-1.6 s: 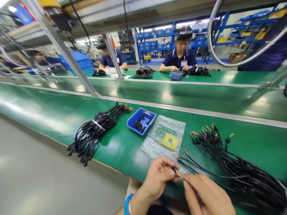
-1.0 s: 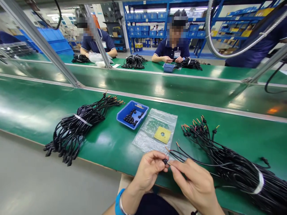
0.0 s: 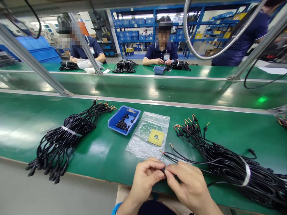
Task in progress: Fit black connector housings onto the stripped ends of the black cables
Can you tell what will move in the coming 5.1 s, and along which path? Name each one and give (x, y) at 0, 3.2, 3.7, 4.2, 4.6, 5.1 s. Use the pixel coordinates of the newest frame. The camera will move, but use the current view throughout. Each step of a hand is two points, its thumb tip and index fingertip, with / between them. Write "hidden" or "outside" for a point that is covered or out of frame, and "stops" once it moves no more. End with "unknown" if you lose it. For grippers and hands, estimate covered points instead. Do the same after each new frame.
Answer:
black cable with stripped wires: (170, 172) hidden hidden hidden (180, 175) (178, 176)
black connector housing: (163, 170) hidden hidden hidden (175, 173) (172, 175)

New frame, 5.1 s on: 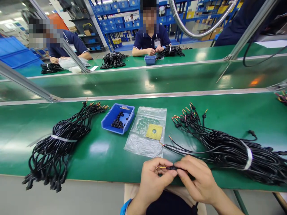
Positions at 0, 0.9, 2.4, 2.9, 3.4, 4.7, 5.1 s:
black cable with stripped wires: (178, 169) (179, 169) (187, 171) (185, 170) (184, 167) hidden hidden
black connector housing: (173, 168) (174, 168) (181, 167) (180, 166) (180, 164) hidden hidden
black cable with stripped wires: (179, 153) (179, 153) (179, 153) (179, 153) (179, 153) (168, 156) (168, 162)
black connector housing: hidden hidden hidden (83, 100) (155, 165) (160, 170) (144, 135)
left hand: (176, 172)/(173, 168) (179, 180)/(172, 159) (124, 111)/(121, 111) (85, 98)/(60, 81) (159, 172)/(156, 162) (164, 177)/(160, 169) (144, 139)/(146, 134)
right hand: (181, 170)/(176, 169) (182, 170)/(178, 173) (186, 171)/(186, 170) (185, 171)/(185, 169) (184, 167)/(183, 165) (171, 157)/(164, 155) (170, 163)/(166, 163)

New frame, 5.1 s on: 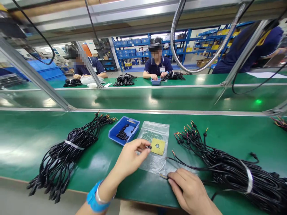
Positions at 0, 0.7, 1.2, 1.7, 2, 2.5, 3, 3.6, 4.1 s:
black cable with stripped wires: (170, 179) (171, 179) (180, 177) (175, 181) (177, 181) (178, 183) (178, 183) (179, 181) (180, 180)
black connector housing: (149, 148) (157, 161) (165, 173) (165, 174) (167, 178) (168, 179) (169, 179) (169, 176) (172, 178)
left hand: (149, 151)/(151, 146) (158, 151)/(165, 147) (165, 176)/(162, 171) (166, 177)/(165, 174) (166, 179)/(167, 176) (168, 181)/(168, 178) (170, 179)/(169, 177) (172, 180)/(169, 175) (172, 180)/(171, 177)
right hand: (173, 179)/(169, 179) (175, 180)/(169, 179) (183, 179)/(180, 179) (177, 182)/(173, 179) (179, 178)/(175, 179) (179, 179)/(176, 184) (178, 180)/(174, 180) (179, 179)/(176, 181) (180, 178)/(178, 182)

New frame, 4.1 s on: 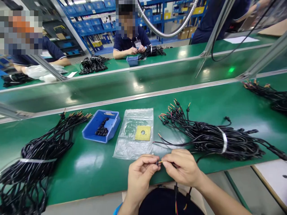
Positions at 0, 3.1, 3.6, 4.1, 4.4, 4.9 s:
black connector housing: (157, 163) hidden hidden (168, 164) (167, 162) (167, 162)
left hand: (158, 165)/(157, 162) (170, 168)/(170, 163) (170, 169)/(170, 162) (167, 167)/(169, 166) (169, 167)/(167, 159) (162, 166)/(159, 155)

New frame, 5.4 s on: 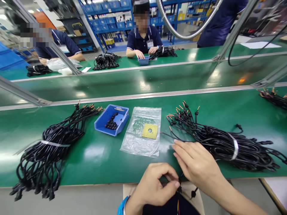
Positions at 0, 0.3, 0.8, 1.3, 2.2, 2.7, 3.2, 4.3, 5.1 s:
black connector housing: (175, 172) (176, 180) stops
black cable with stripped wires: (179, 139) (172, 143) (172, 147) (171, 147) (174, 157) stops
black cable with stripped wires: (175, 138) (170, 144) (171, 148) (171, 150) (175, 162) stops
black connector housing: hidden hidden hidden hidden (116, 113) (147, 133) (152, 134) (157, 150) (165, 155)
left hand: (177, 185)/(178, 184) (137, 149)/(138, 149) (120, 122)/(122, 122) unknown
right hand: (179, 152)/(174, 146) (178, 146)/(173, 145) (177, 152)/(173, 150) (176, 151)/(173, 148) (182, 160)/(177, 157) (183, 159)/(178, 157) (183, 160)/(178, 158) (178, 156)/(173, 157) (177, 156)/(172, 157)

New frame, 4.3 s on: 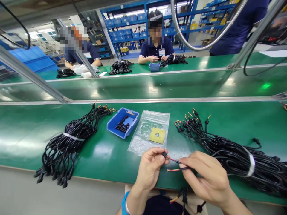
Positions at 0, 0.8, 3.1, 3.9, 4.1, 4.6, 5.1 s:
black cable with stripped wires: (180, 163) (181, 163) (185, 167) (185, 166) (185, 168) (186, 155) (185, 162)
black cable with stripped wires: (183, 169) (183, 168) hidden (180, 168) (181, 171) (183, 158) (181, 164)
black connector housing: (165, 155) (173, 161) (180, 167) (180, 166) (181, 168) (181, 165) (181, 161)
left hand: (167, 158)/(163, 151) (176, 167)/(172, 158) (184, 169)/(179, 168) (182, 167)/(180, 170) (184, 169)/(183, 171) (181, 164)/(175, 153) (182, 164)/(180, 160)

